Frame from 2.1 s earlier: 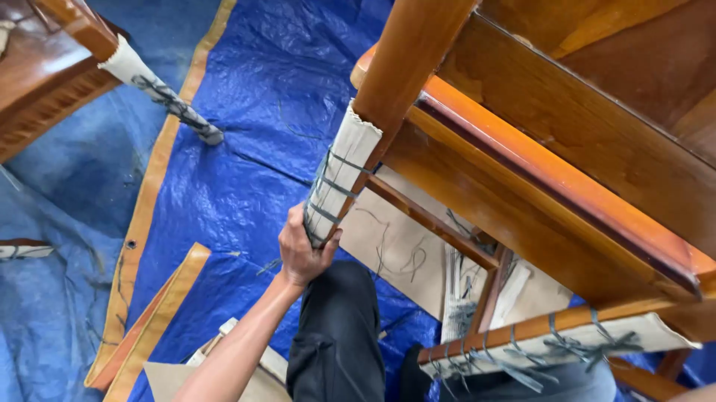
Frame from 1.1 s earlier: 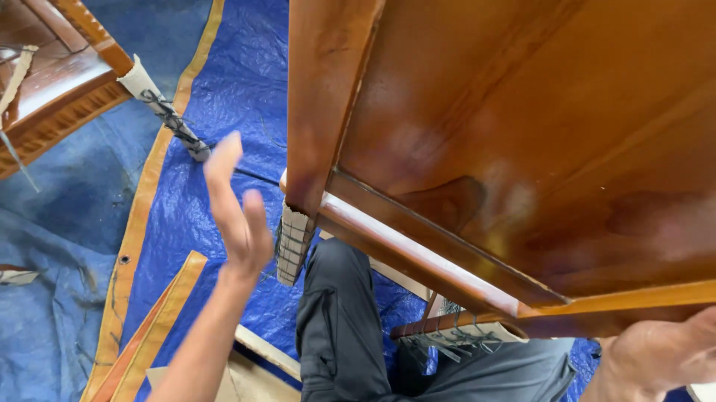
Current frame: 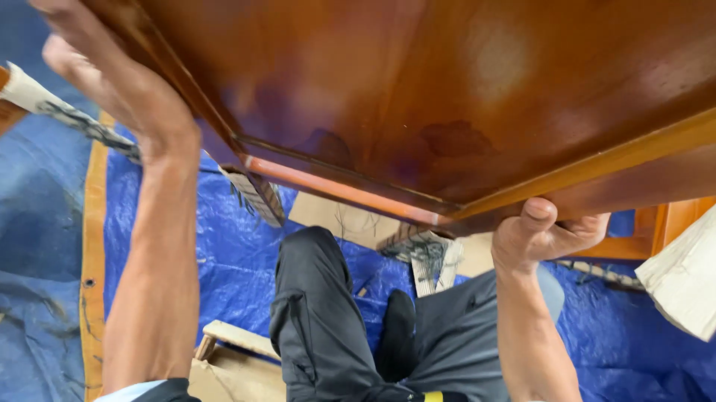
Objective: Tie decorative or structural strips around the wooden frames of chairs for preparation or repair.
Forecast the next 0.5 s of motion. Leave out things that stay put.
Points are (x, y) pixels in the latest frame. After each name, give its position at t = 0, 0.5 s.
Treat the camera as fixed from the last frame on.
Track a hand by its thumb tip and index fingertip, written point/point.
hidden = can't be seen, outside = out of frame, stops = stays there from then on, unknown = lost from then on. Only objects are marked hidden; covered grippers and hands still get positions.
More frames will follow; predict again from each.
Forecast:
wooden high-back chair with wrapped legs: (403, 112) (423, 109)
left hand: (66, 25)/(125, 51) (44, 102)/(28, 51)
right hand: (540, 220)/(551, 220) (468, 238)/(477, 243)

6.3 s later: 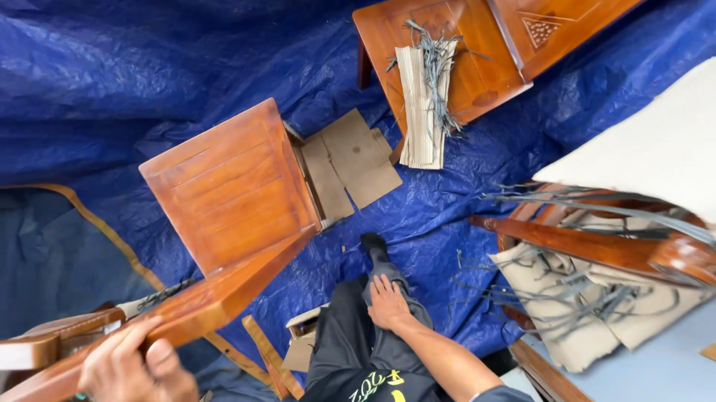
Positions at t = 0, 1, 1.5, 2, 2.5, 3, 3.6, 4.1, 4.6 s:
wooden high-back chair with wrapped legs: (229, 229) (258, 214) (253, 218) (269, 234) stops
large cream cardboard sheet: (654, 145) (654, 145) (654, 145) (654, 145) (654, 145) (654, 145) (588, 173) outside outside
left hand: (151, 343)/(156, 324) (199, 276)/(180, 268) (218, 267)/(184, 258) (406, 253)/(389, 234) (504, 236)/(480, 212) (491, 243)/(471, 217) (501, 235)/(476, 206) (502, 239)/(478, 206) (479, 242)/(458, 222)
right hand: (372, 308)/(374, 282) (524, 263)/(524, 254) (530, 265)/(530, 256) (533, 258)/(531, 257) (511, 268)/(506, 264) (504, 247)/(488, 252) (549, 272)/(531, 267) outside outside

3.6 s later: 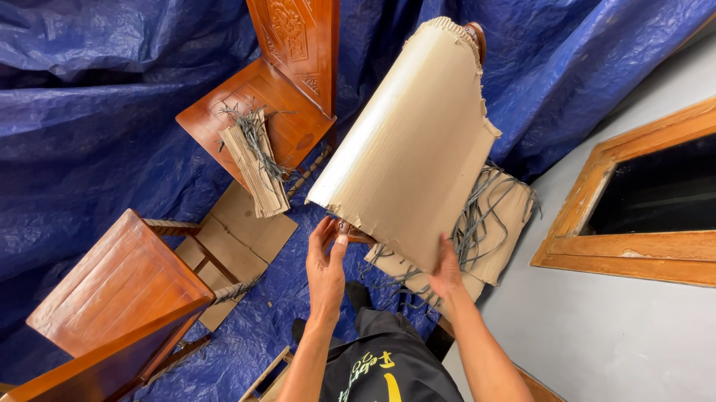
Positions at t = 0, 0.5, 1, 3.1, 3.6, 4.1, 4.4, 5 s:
large cream cardboard sheet: (414, 151) (481, 135) (395, 1) (276, 225) outside outside outside outside
left hand: (345, 237)/(328, 217) (347, 240)/(328, 217) (332, 250)/(320, 236) (348, 372)/(335, 360) outside (395, 381)/(405, 388) outside outside
right hand: (445, 234)/(435, 234) (585, 208)/(568, 170) outside unknown

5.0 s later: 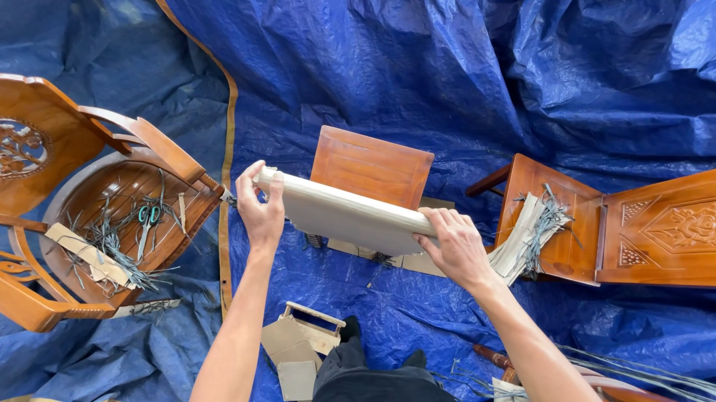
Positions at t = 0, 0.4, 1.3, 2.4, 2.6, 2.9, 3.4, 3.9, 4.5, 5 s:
wooden high-back chair with wrapped legs: (369, 173) (367, 175) (370, 216) (374, 211) stops
large cream cardboard sheet: (352, 214) (358, 212) (413, 260) (410, 252) (412, 252) (411, 254) (415, 258) stops
left hand: (279, 174)/(259, 160) (283, 185)/(271, 175) (351, 277)/(324, 263) (337, 255)/(319, 243) (337, 254)/(321, 245) (334, 255)/(325, 247) (400, 277)/(394, 247) (398, 271)/(394, 253) (402, 271)/(395, 254) (398, 274)/(390, 258)
right hand: (417, 235)/(422, 211) (435, 232)/(451, 230) (497, 259)/(501, 243) (483, 249)/(499, 228) (461, 251)/(472, 228) (447, 261)/(467, 231) (449, 262)/(464, 239) (453, 266)/(468, 241) stops

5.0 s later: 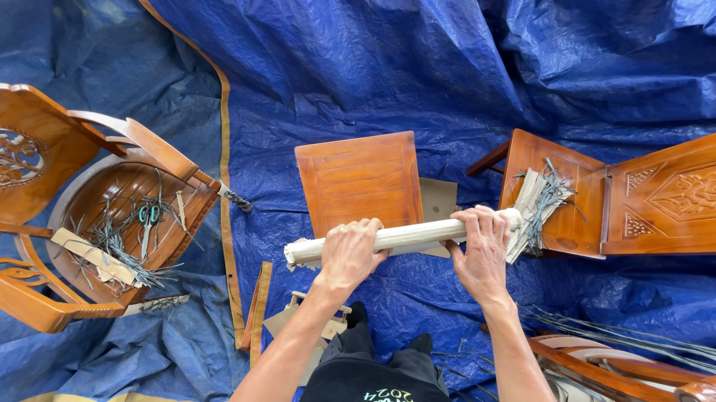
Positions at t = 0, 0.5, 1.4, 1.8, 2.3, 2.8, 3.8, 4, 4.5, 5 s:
large cream cardboard sheet: (403, 237) (402, 237) (402, 238) (402, 238) (402, 238) (404, 239) (396, 222) (395, 223) (409, 219) (390, 224)
left hand: (384, 251)/(374, 236) (385, 249)/(372, 236) (386, 250)/(371, 237) (385, 251)/(370, 237) (385, 251)/(370, 237) (388, 252)/(374, 237) (304, 240)/(293, 229) (302, 240)/(286, 227) (255, 231)/(290, 217) (337, 211)/(338, 213)
right hand: (439, 243)/(454, 217) (437, 241)/(452, 216) (436, 243)/(451, 218) (436, 245)/(451, 218) (436, 244)/(451, 218) (438, 245)/(453, 218) (495, 208)/(503, 211) (496, 200)/(501, 203) (501, 208)/(509, 195) (460, 207)/(445, 215)

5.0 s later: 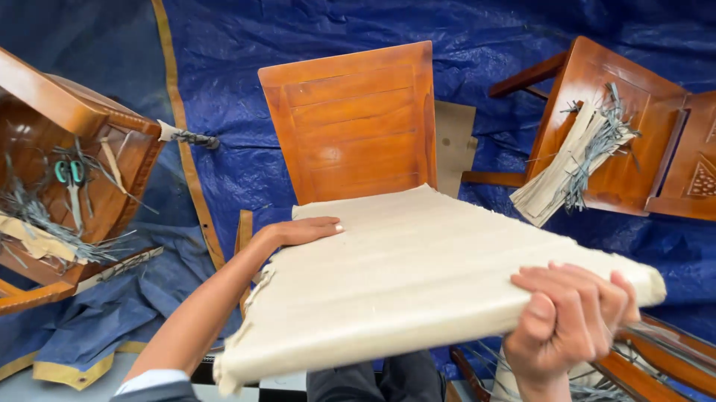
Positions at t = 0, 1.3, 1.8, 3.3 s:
large cream cardboard sheet: (420, 274) (389, 261) (321, 232) (321, 232)
left hand: (338, 231)/(338, 223) (299, 201)/(307, 194) (276, 299)/(278, 299) (444, 381)/(439, 369)
right hand: (549, 289)/(514, 286) (611, 289)/(620, 283) (497, 351)/(501, 340) outside

